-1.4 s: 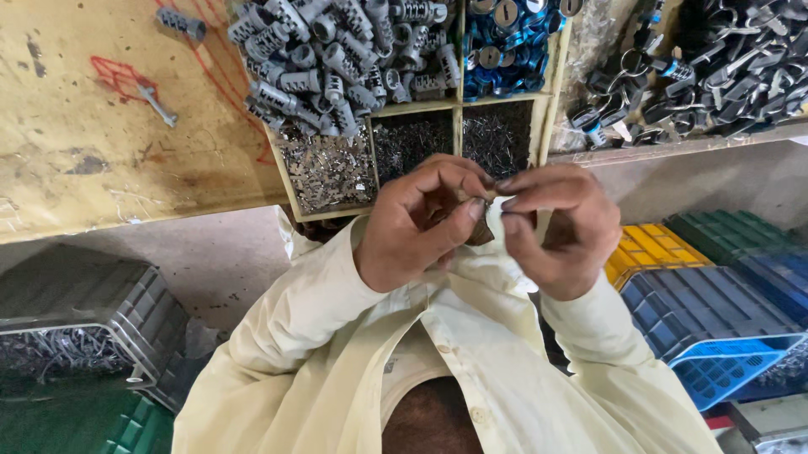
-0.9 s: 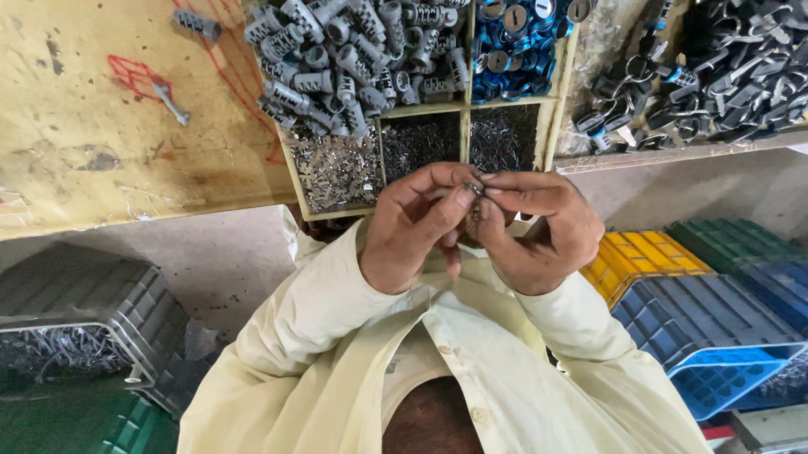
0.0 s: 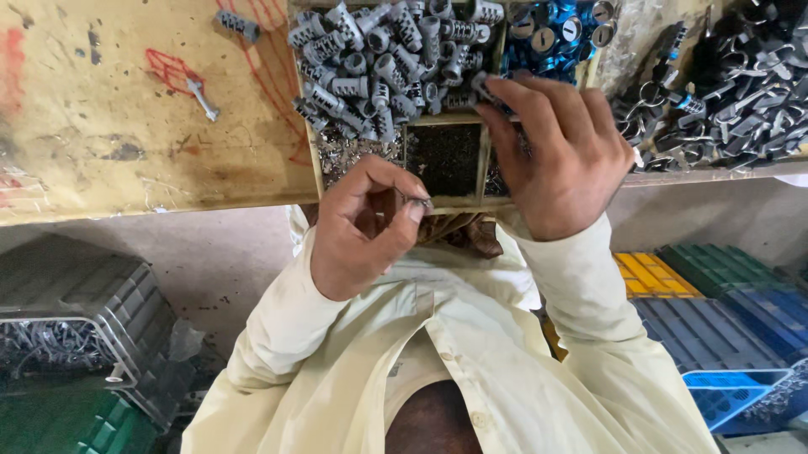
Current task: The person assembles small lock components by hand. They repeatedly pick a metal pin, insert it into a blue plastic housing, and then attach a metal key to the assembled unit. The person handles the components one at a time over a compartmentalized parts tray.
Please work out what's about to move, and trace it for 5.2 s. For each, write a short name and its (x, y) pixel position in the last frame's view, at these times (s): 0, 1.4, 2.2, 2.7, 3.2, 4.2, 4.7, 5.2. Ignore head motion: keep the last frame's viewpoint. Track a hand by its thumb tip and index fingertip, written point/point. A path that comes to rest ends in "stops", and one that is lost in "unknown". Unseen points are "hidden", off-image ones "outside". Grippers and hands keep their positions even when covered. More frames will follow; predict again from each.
bunch of black-headed keys with lock cylinders: (656, 107) (656, 107) (656, 107) (656, 107) (671, 116) (597, 183) (636, 178) (654, 101)
gray slotted lock cylinder: (485, 87) (471, 228) (496, 206) (469, 225) (490, 225) (500, 227) hidden hidden
blue lock cap: hidden hidden (514, 195) (484, 225) (523, 225) (524, 229) hidden hidden
left hand: (417, 212)/(412, 197) (464, 240)/(481, 212) (489, 228)/(509, 178) (473, 236)/(488, 201) (511, 234)/(526, 206) (502, 239)/(520, 215) (543, 277)/(559, 235) (386, 193)/(379, 181)
right hand: (491, 113)/(508, 88) (475, 232)/(494, 237) (526, 192)/(542, 178) (501, 233)/(514, 213) (654, 147)/(697, 128) (550, 238)/(607, 231) (692, 229)/(755, 214) (516, 163)/(521, 151)

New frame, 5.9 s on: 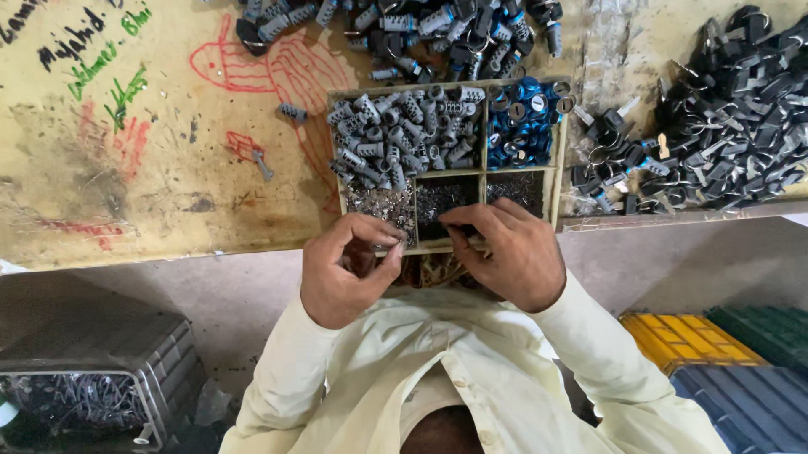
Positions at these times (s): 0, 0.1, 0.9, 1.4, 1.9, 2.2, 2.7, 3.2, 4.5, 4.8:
small metal lock shutter piece: hidden hidden hidden (395, 239) (378, 226) (383, 232) (392, 242) (385, 253) hidden hidden
left hand: (398, 245)/(384, 236) (393, 231)/(385, 222) (391, 234)/(390, 215) (377, 246)/(383, 237) (374, 238)/(372, 233) (371, 241)/(376, 237) (379, 245)/(383, 235) (373, 254)/(374, 252) (376, 236)/(370, 228) (376, 246)/(370, 237)
right hand: (459, 236)/(453, 221) (456, 237)/(453, 225) (448, 243)/(450, 235) stops

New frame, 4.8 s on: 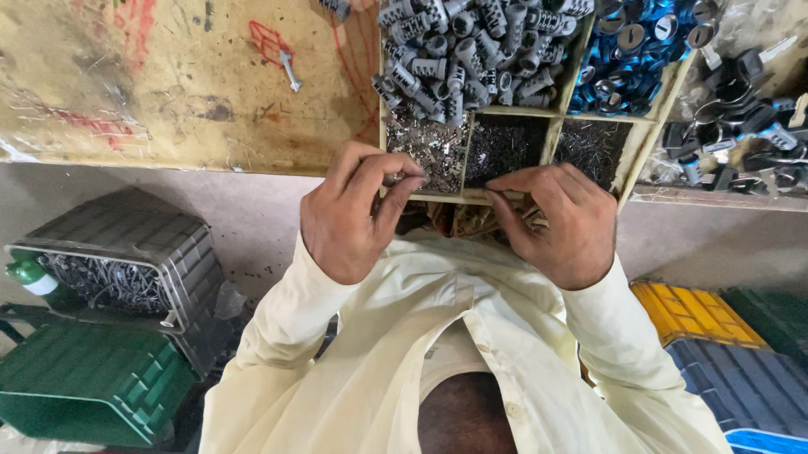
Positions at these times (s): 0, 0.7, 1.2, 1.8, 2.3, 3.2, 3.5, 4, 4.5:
small metal lock shutter piece: hidden (524, 209) (528, 203) (516, 210) (521, 197) (557, 187) (619, 202) (600, 194) (600, 192)
left hand: (413, 186)/(408, 174) (508, 211)/(522, 200) (510, 209)/(518, 181) (502, 216)/(505, 199) (509, 210)/(514, 194) (548, 194)/(563, 191) (601, 209)/(609, 203) (581, 195)/(601, 197) (582, 193)/(602, 192)
right hand: (494, 195)/(503, 188) (539, 212)/(540, 206) (549, 202)/(541, 199) (530, 203)/(558, 192) (579, 169)/(591, 165) (599, 186)/(614, 184) (638, 204)/(662, 201) (609, 201)/(631, 205) (611, 202)/(630, 203)

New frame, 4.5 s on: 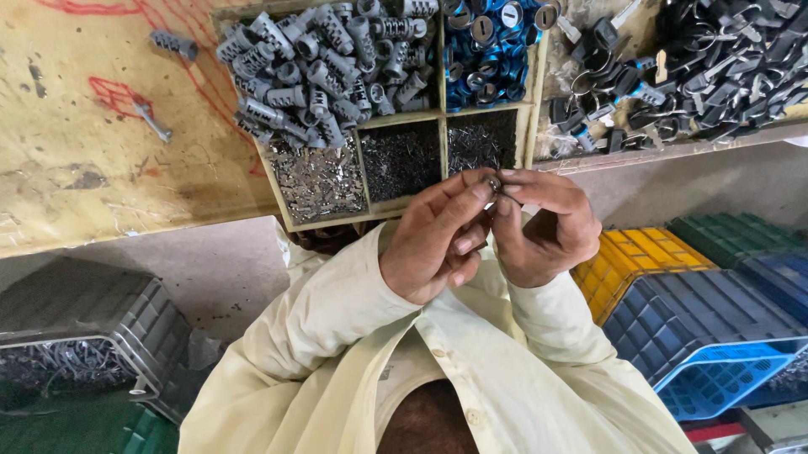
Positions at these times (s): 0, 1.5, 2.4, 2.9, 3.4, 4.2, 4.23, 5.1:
gray slotted lock cylinder: hidden hidden hidden (398, 113) (439, 222) (410, 224) stops
small metal lock shutter piece: (494, 184) (490, 212) (393, 243) (367, 224) (409, 234) hidden hidden hidden
left hand: (476, 189)/(498, 183) (484, 227)/(479, 205) (390, 259)/(393, 244) (365, 238)/(351, 220) (396, 243)/(389, 230) (402, 238)/(380, 224) (401, 238)/(380, 223) (395, 234)/(386, 219)
right hand: (506, 191)/(522, 190) (493, 218)/(515, 208) (405, 246)/(393, 245) (420, 124)/(428, 118) (454, 221)/(450, 201) (428, 221)/(420, 210) (427, 221)/(419, 210) (424, 216)/(422, 203)

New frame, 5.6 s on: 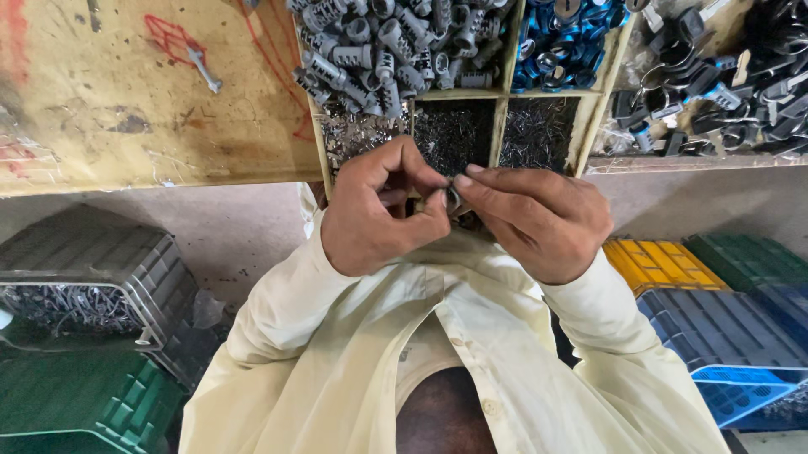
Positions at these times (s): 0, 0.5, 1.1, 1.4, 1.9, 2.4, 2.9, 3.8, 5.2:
bunch of black-headed keys with lock cylinders: (669, 86) (669, 86) (669, 86) (669, 86) (695, 80) (644, 123) (623, 139) (650, 89) (650, 89)
gray slotted lock cylinder: (451, 198) (457, 214) (493, 199) (482, 201) (540, 204) (577, 168) (579, 172) hidden hidden
blue lock cap: hidden hidden (507, 185) (489, 203) (557, 208) (595, 173) (598, 174) hidden hidden
left hand: (443, 205)/(427, 191) (453, 225)/(476, 189) (479, 216)/(502, 180) (471, 214)/(485, 178) (542, 226)/(559, 194) (575, 188)/(594, 160) (595, 191)/(600, 155) (366, 198)/(356, 186) (449, 200)/(460, 173)
right hand: (472, 196)/(471, 188) (461, 226)/(481, 218) (528, 193)/(537, 174) (510, 209)/(509, 193) (684, 64)/(714, 42) (648, 171)/(671, 159) (598, 183)/(617, 177) (448, 170)/(458, 160) (491, 196)/(482, 192)

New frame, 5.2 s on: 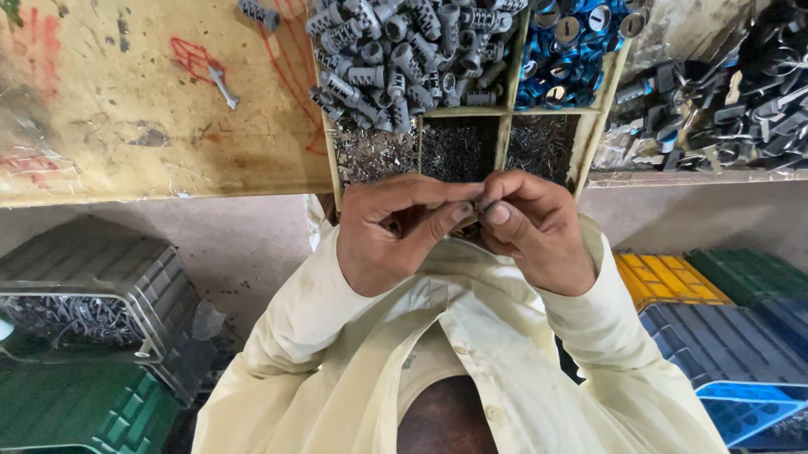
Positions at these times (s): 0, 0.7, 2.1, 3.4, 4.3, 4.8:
gray slotted lock cylinder: hidden hidden hidden hidden (487, 218) (468, 205)
small metal lock shutter piece: (476, 206) (472, 205) (540, 208) (385, 194) (468, 220) hidden
left hand: (460, 212)/(471, 187) (456, 214)/(465, 194) (520, 219)/(531, 208) (375, 206)/(378, 188) (460, 230)/(452, 216) (465, 211)/(442, 194)
right hand: (500, 209)/(491, 205) (488, 211)/(486, 202) (564, 210)/(579, 207) (427, 164)/(429, 151) (496, 213)/(502, 194) (491, 212)/(480, 190)

